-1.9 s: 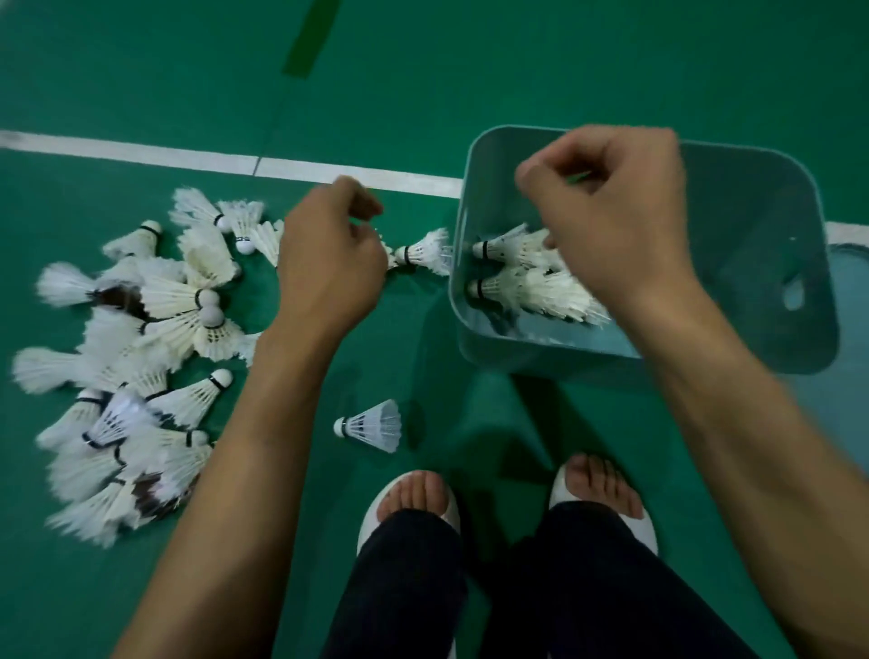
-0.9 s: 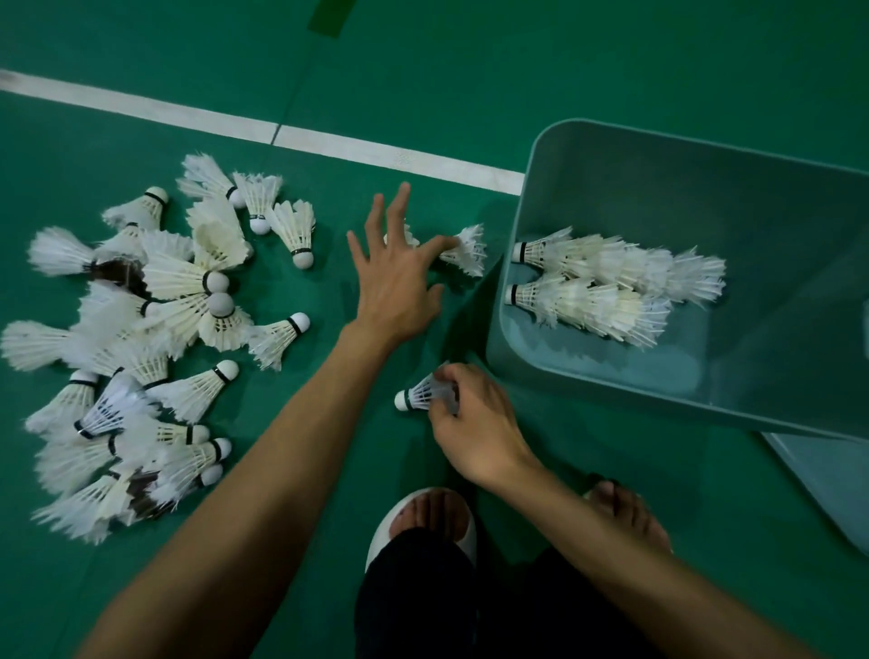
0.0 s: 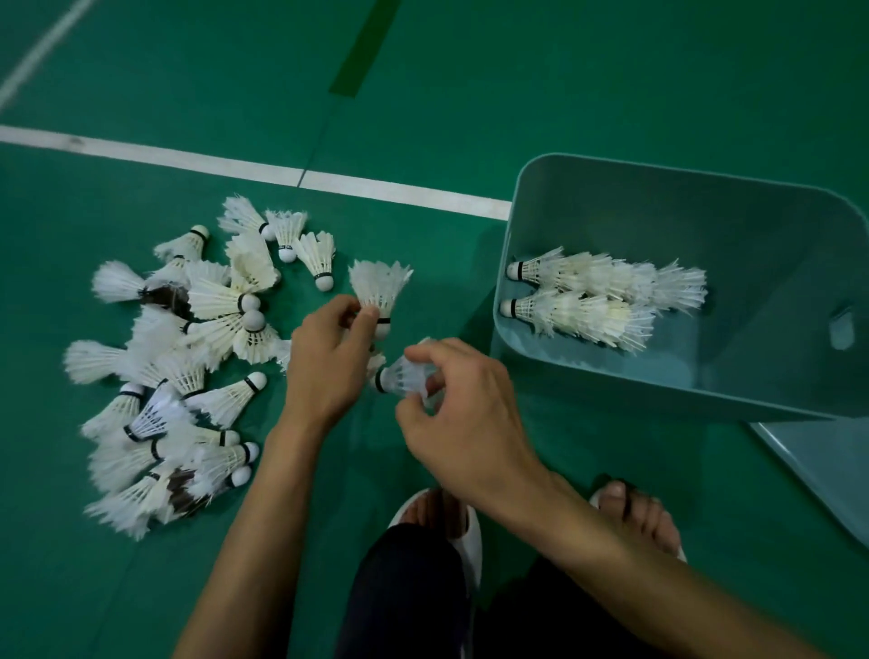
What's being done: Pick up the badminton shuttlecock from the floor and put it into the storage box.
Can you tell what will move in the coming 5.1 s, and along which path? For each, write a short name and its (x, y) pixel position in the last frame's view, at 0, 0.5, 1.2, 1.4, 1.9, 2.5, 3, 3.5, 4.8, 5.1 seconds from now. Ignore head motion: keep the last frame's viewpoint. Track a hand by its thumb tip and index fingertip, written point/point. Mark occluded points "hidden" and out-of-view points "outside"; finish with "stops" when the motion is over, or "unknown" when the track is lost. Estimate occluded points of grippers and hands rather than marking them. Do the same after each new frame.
white plastic shuttlecock: (406, 376) (750, 254) (652, 328) stops
frayed white feather shuttlecock: (379, 292) (620, 164) (639, 256) (648, 273) (678, 302) (690, 326) (691, 337) hidden (678, 334) (673, 342)
worn cream feather shuttlecock: (373, 364) hidden hidden hidden hidden (548, 348) stops
left hand: (372, 304)/(371, 334) (595, 183)/(566, 214) (615, 267)/(594, 281) (625, 287)/(607, 292) (642, 301)/(630, 314) (584, 320)/(566, 322) (617, 307)/(592, 323) (620, 240)/(585, 278) (562, 307)/(566, 308) (564, 307)/(572, 308)
right hand: (406, 387)/(408, 345) (799, 235)/(789, 205) (664, 326)/(666, 314) (671, 318)/(675, 310) (702, 280)/(692, 278) (696, 320)/(693, 320) (738, 292)/(739, 303) (584, 337)/(598, 336) (689, 309)/(686, 311) (738, 302)/(714, 303)

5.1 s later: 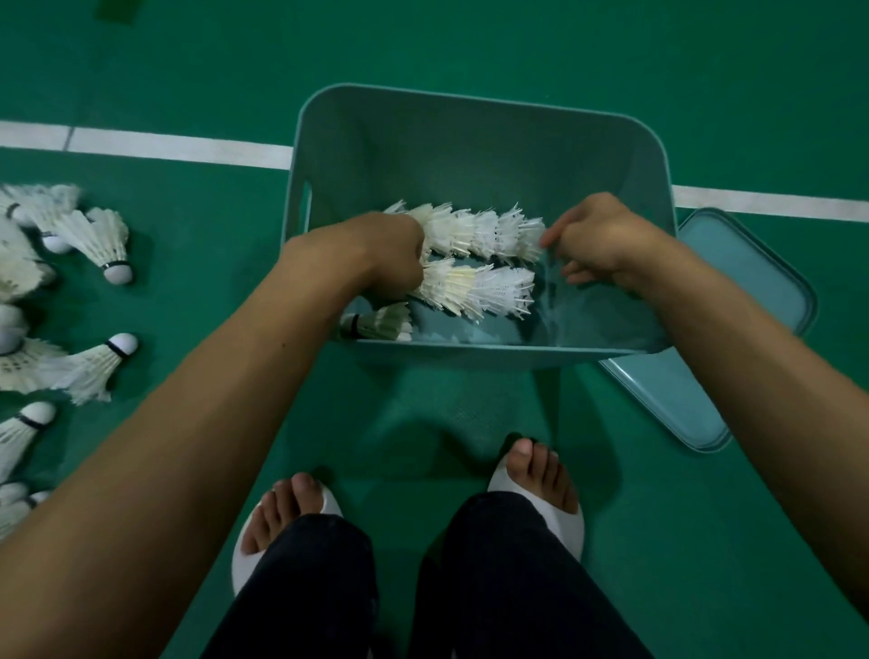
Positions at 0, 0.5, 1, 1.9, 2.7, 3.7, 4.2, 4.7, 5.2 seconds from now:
ragged white feather shuttlecock: (95, 367) (95, 367) (95, 367) (86, 285) (520, 192) (524, 282) (508, 291) hidden hidden
white feather shuttlecock with black band: (19, 433) (19, 433) (42, 425) (92, 356) (408, 143) (418, 246) (440, 205) (411, 184) (406, 212)
cream feather shuttlecock: (24, 353) (24, 353) (24, 353) outside hidden (407, 280) (476, 239) (490, 301) (433, 317)
left hand: (393, 270)/(408, 269) (179, 179)/(198, 171) (12, 426)/outside (67, 371)/(47, 355) (428, 160)/(403, 164) (441, 248)/(421, 249) (463, 181)/(463, 199) (431, 164)/(417, 168) (425, 181)/(401, 197)
right hand: (568, 242)/(550, 245) (288, 180)/(264, 174) (145, 384)/(113, 358) (116, 317)/(113, 306) (530, 159)/(566, 136) (539, 279)/(531, 270) (508, 224)/(511, 255) (503, 287)/(519, 286) (443, 302)/(454, 300)

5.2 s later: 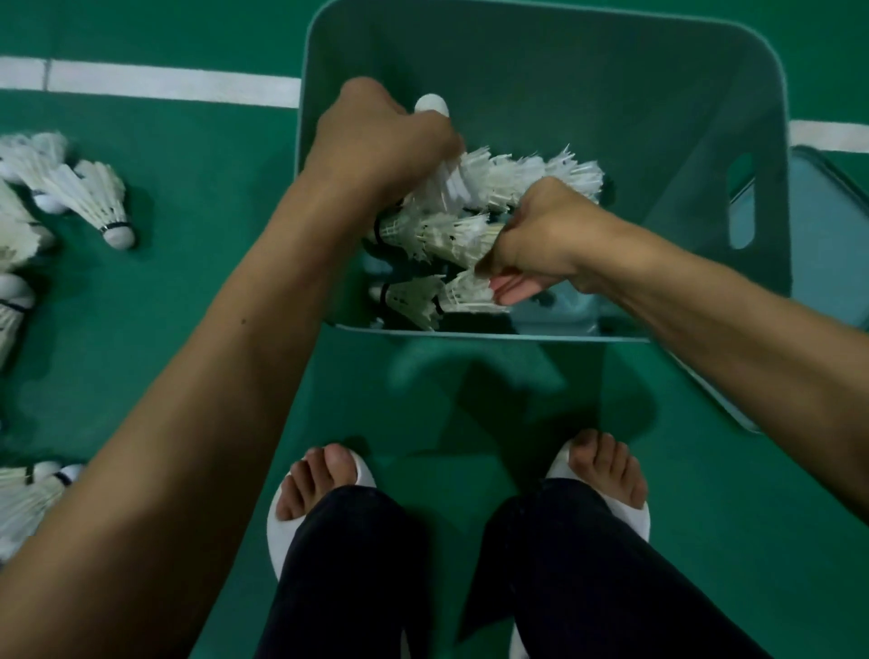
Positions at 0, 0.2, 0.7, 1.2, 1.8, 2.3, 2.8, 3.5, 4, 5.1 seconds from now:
white feather shuttlecock with black band: (437, 163) (428, 157) (512, 167) (527, 255) (455, 297) (449, 296) hidden hidden hidden hidden
cream feather shuttlecock: (470, 292) (439, 291) (440, 303) (440, 303) hidden hidden hidden hidden hidden hidden
cream feather shuttlecock with black band: (99, 202) (99, 202) (99, 202) (99, 202) (99, 202) (99, 202) (99, 202) (96, 214) (61, 176) (515, 280)
broad cream feather shuttlecock: outside outside outside outside outside outside outside outside (2, 203) (459, 164)
cream feather shuttlecock with black band: outside outside outside outside outside outside outside (11, 280) outside hidden
nested white feather shuttlecocks: outside outside outside outside outside outside outside outside outside (38, 328)
left hand: (463, 123)/(431, 144) (443, 117)/(417, 130) (482, 172)/(454, 181) (492, 265)/(484, 246) (414, 271)/(416, 288) (413, 249)/(432, 252) (118, 212)/(113, 195) (59, 269)/outside (43, 216)/(25, 245) (500, 187)/(452, 201)
right hand: (479, 272)/(492, 268) (457, 276)/(468, 272) (545, 148)/(542, 206) (521, 202)/(553, 233) (486, 296)/(495, 303) (481, 254)/(507, 258) (90, 202)/(158, 209) (96, 242)/(61, 178) (26, 151)/(54, 175) (529, 267)/(536, 264)

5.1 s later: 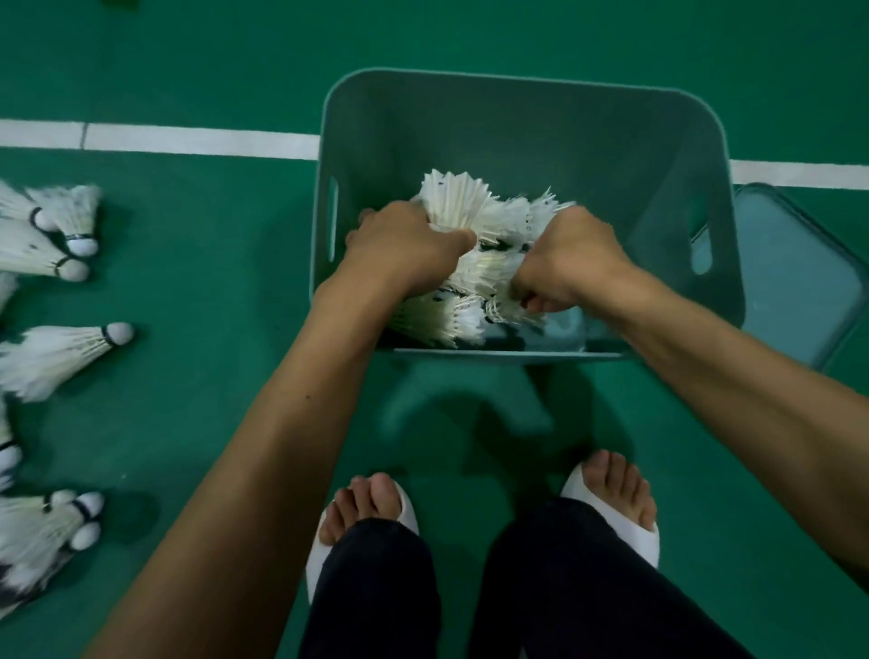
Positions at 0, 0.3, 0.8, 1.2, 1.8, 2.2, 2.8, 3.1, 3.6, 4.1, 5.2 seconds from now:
cream feather shuttlecock with black band: (508, 306) (522, 300) (521, 328) (530, 321) (494, 334) (497, 324) (496, 326) (496, 326) hidden hidden hidden
broad cream feather shuttlecock: (455, 207) (487, 228) (472, 224) (476, 218) (483, 244) (486, 256) (539, 268) (581, 317) (513, 321) (512, 329) (512, 329)
cream feather shuttlecock with black band: hidden hidden (429, 291) (431, 286) hidden hidden hidden hidden hidden (497, 268) (560, 331)
left hand: (491, 225)/(449, 237) (499, 248)/(476, 287) (491, 241)/(467, 279) (491, 233)/(470, 271) (493, 267)/(459, 290) (492, 277)/(460, 293) (539, 300)/(486, 284) (514, 295)/(489, 293) (487, 289)/(471, 270) (543, 217)/(508, 246) (471, 300)/(513, 301)
right hand: (520, 293)/(526, 291) (536, 289)/(550, 285) (551, 319)/(558, 322) (559, 310)/(567, 315) (509, 335)/(530, 340) (506, 317)/(514, 330) (540, 227)/(553, 249) (581, 297)/(596, 301) (535, 321)/(536, 323) (518, 306)/(554, 307) (561, 320)/(579, 323)

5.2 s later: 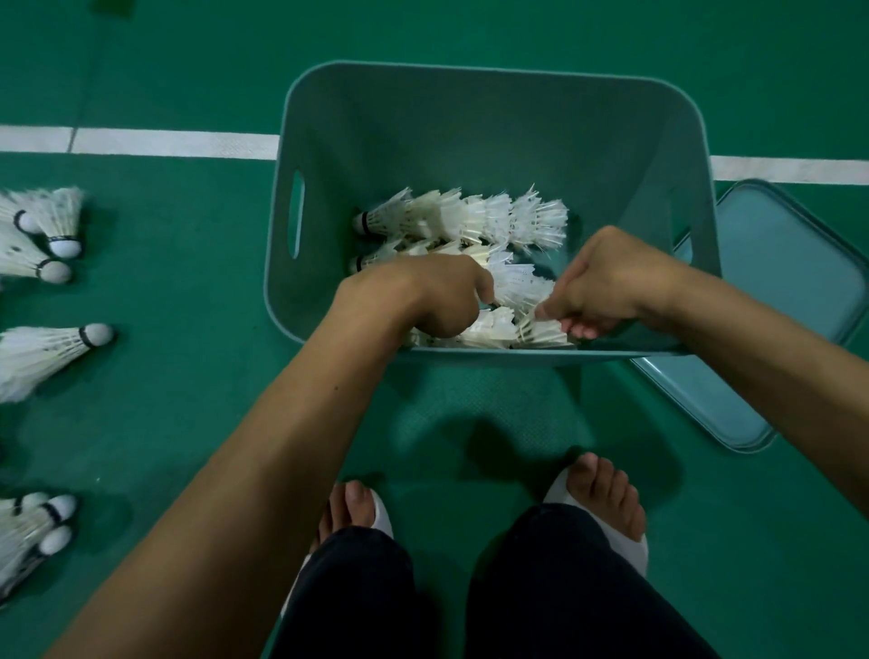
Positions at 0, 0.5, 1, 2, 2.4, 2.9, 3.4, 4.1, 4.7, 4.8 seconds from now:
nested white feather shuttlecocks: (45, 356) (45, 356) (45, 356) (45, 356) (45, 356) (45, 356) (45, 356) (81, 352) (129, 330) (117, 318)
left hand: (444, 298)/(491, 300) (459, 287)/(477, 300) (468, 292)/(502, 311) (464, 292)/(503, 296) (465, 288)/(501, 290) (417, 210)/(464, 199) (45, 287)/(72, 266) (25, 513)/outside (89, 424)/(50, 432) (62, 410)/(16, 417)
right hand: (539, 319)/(559, 322) (539, 314)/(554, 321) (530, 330)/(546, 336) (555, 257)/(545, 262) (527, 322)/(546, 334) (519, 209)/(520, 228) (2, 276)/(42, 274) (52, 380)/(51, 345) (61, 362)/(87, 326) (31, 352)/(73, 318)

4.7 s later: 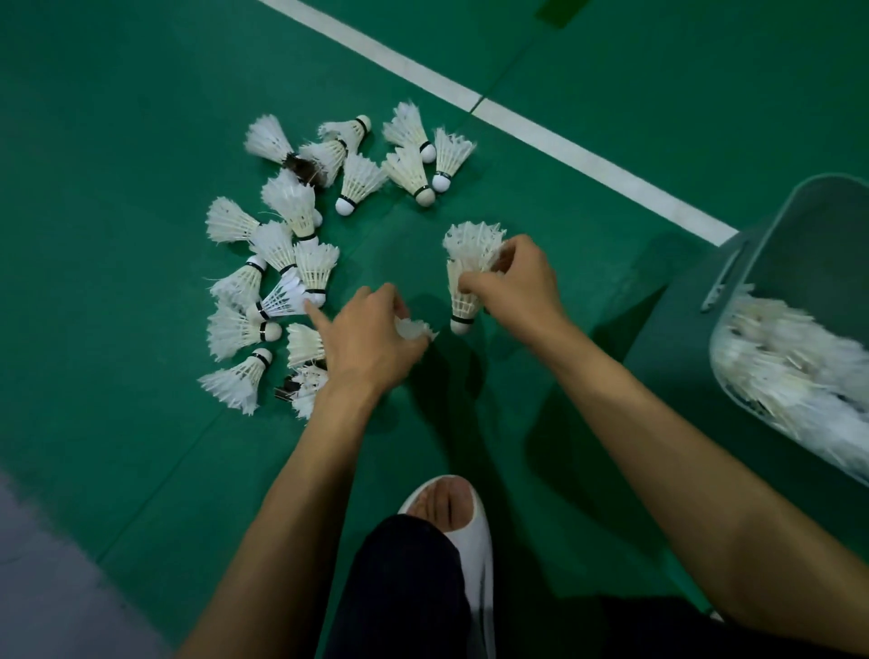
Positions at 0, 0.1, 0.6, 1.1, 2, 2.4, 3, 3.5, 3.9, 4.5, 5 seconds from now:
nested white feather shuttlecocks: (468, 272) (481, 262) (569, 193) outside (845, 475) (832, 463) hidden hidden hidden hidden hidden
white feather shuttlecock: (411, 330) (426, 315) (754, 262) outside (863, 451) (834, 438) (840, 434) (818, 428) (824, 428) (864, 429) (813, 434)
left hand: (429, 328)/(403, 317) (452, 316)/(415, 300) (615, 238)/(575, 133) outside (846, 434)/(771, 351) (826, 423)/(751, 352) (827, 418)/(762, 348) (819, 413)/(752, 343) (826, 411)/(763, 343) (865, 416)/(792, 342) (824, 417)/(762, 347)
right hand: (458, 279)/(489, 264) (469, 267)/(502, 258) (582, 231)/(618, 215) outside outside outside outside outside outside outside outside

